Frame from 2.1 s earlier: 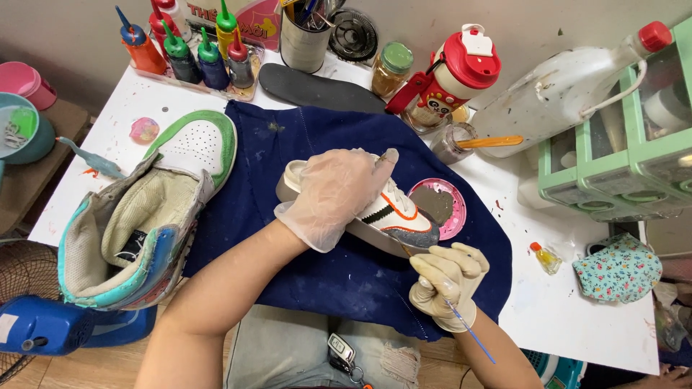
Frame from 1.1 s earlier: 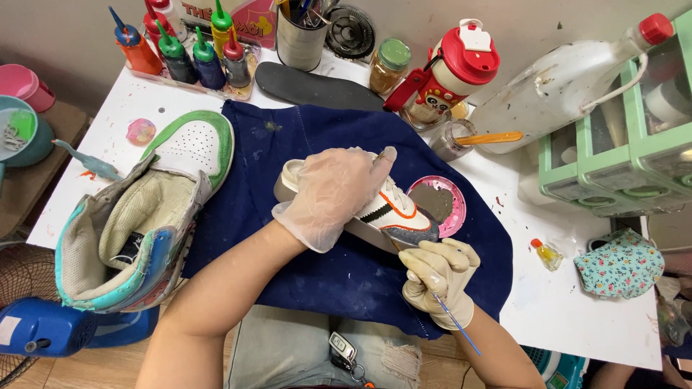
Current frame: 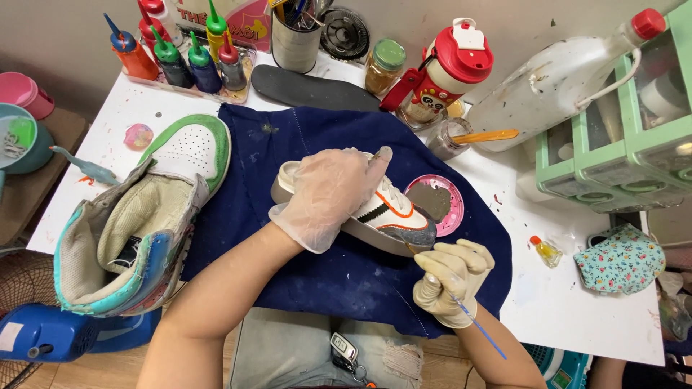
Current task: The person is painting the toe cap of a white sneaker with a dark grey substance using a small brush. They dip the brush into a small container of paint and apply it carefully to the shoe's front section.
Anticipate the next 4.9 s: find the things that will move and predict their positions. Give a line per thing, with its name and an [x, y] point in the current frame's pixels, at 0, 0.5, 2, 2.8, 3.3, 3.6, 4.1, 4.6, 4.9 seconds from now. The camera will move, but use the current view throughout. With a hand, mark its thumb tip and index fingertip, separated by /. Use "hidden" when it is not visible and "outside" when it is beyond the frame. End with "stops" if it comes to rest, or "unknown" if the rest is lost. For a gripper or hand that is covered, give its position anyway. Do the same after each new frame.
thin blue paintbrush: [456, 300] [448, 292] [451, 295] [440, 296] [440, 300] [431, 298] [442, 301] stops
right hand: [427, 280]/[416, 262] [419, 269]/[411, 256] [422, 271]/[414, 258] [413, 276]/[405, 263] [414, 278]/[405, 265] [406, 277]/[398, 261] [419, 274]/[410, 263] [423, 271]/[414, 262] [419, 276]/[409, 265]

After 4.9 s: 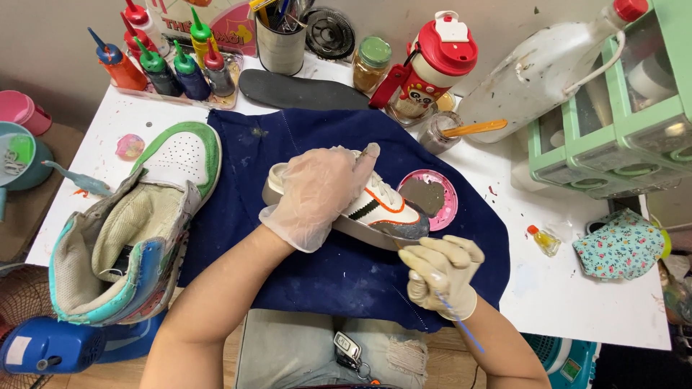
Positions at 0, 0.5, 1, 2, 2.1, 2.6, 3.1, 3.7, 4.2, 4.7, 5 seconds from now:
thin blue paintbrush: [439, 295] [435, 296] [419, 293] [431, 298] [419, 294] [426, 293] [427, 289] [429, 287] [459, 286] [526, 215] [490, 209]
left hand: [375, 156]/[345, 174] [377, 154]/[345, 175] [375, 155]/[344, 176] [375, 156]/[343, 177] [375, 155]/[345, 177] [374, 156]/[344, 176] [379, 156]/[347, 178] [379, 154]/[346, 174] [405, 156]/[363, 166] [413, 161]/[371, 166] [412, 164]/[370, 166]
right hand: [412, 270]/[401, 260] [413, 276]/[400, 263] [397, 273]/[387, 258] [407, 275]/[397, 261] [396, 272]/[388, 257] [402, 271]/[393, 257] [402, 266]/[394, 252] [405, 264]/[397, 252] [437, 258]/[428, 243] [505, 195]/[497, 204] [470, 196]/[469, 200]

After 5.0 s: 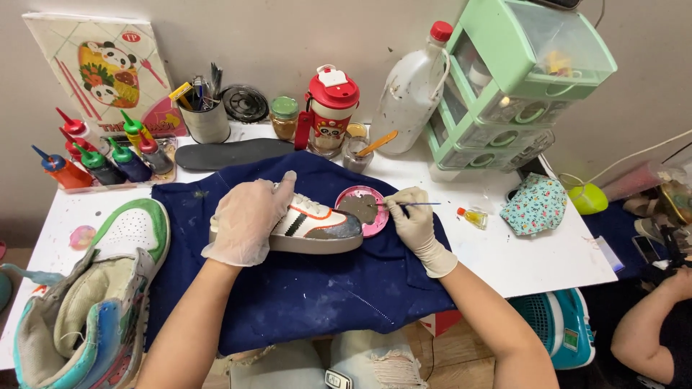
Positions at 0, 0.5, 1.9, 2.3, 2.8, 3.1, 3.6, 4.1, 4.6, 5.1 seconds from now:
thin blue paintbrush: [407, 204] [401, 204] [406, 210] [408, 210] [425, 220] [399, 258] [387, 260] [385, 262] [385, 260] [380, 258]
left hand: [315, 182]/[290, 194] [315, 186]/[292, 194] [306, 191]/[289, 190] [304, 194]/[289, 192] [294, 200]/[281, 198] [288, 180]/[275, 208] [286, 180]/[273, 207] [290, 180]/[274, 209] [292, 182]/[275, 212] [294, 183]/[277, 211]
right hand: [389, 198]/[388, 202] [380, 201]/[382, 207] [390, 199]/[387, 198] [387, 200]/[388, 198] [404, 199]/[400, 200] [362, 243]/[358, 238] [358, 251]/[351, 245] [355, 252]/[347, 247] [353, 250]/[347, 245] [349, 246]/[344, 242]

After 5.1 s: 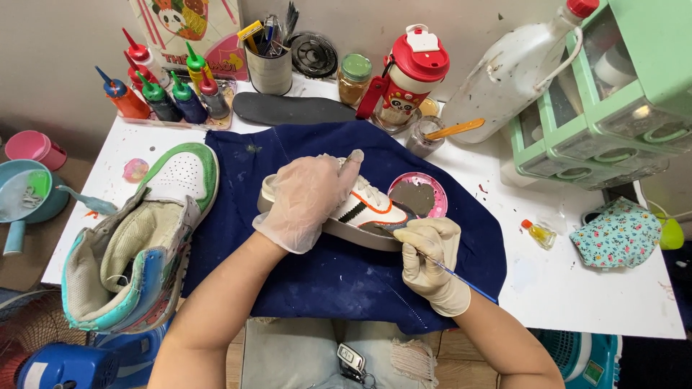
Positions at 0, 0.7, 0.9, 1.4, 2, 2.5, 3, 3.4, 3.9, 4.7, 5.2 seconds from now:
thin blue paintbrush: [438, 264] [444, 264] [449, 267] [447, 262] [453, 271] [438, 274] [445, 284] [442, 287] [443, 293] [471, 207] [472, 203]
right hand: [405, 241]/[400, 235] [410, 239]/[405, 235] [417, 241]/[407, 238] [414, 235]/[407, 234] [419, 246]/[403, 242] [411, 246]/[399, 242] [417, 253]/[410, 250] [415, 256]/[404, 251] [413, 260]/[404, 253] [450, 193]/[452, 200] [450, 191]/[452, 199]

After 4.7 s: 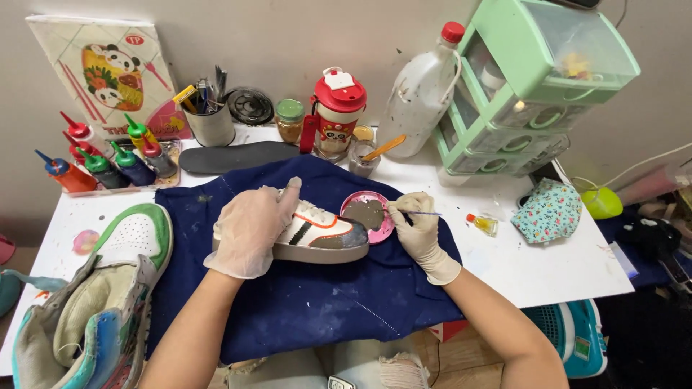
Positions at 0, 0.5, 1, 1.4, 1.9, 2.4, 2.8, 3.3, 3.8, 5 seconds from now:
thin blue paintbrush: [411, 212] [411, 208] [406, 210] [410, 226] [404, 254] [391, 259] [392, 253] [411, 210] [403, 208] [407, 266]
right hand: [390, 204]/[393, 209] [391, 202]/[394, 209] [383, 207]/[389, 212] [392, 213]/[396, 222] [368, 248]/[362, 245] [358, 244]/[355, 242] [361, 239]/[357, 239] [393, 203]/[388, 205] [383, 204]/[383, 210] [374, 254]/[360, 250]

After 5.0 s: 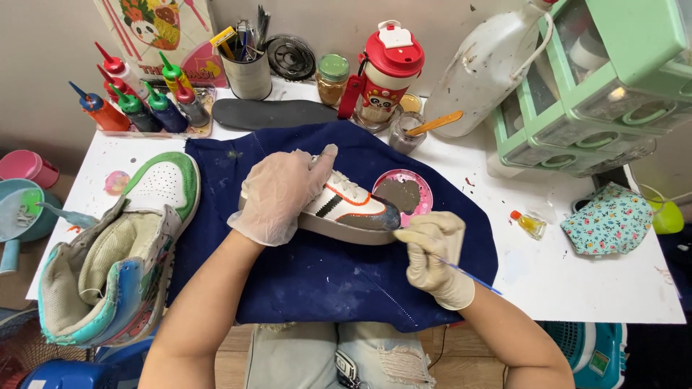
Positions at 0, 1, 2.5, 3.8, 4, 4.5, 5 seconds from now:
thin blue paintbrush: [446, 263] [435, 198] [450, 267] [473, 248] [459, 207] [440, 202] [445, 201]
right hand: [411, 244]/[396, 237] [418, 189]/[419, 191] [418, 246]/[402, 239] [441, 223]/[429, 218] [439, 195]/[431, 197] [421, 195]/[418, 195] [421, 194]/[420, 198]

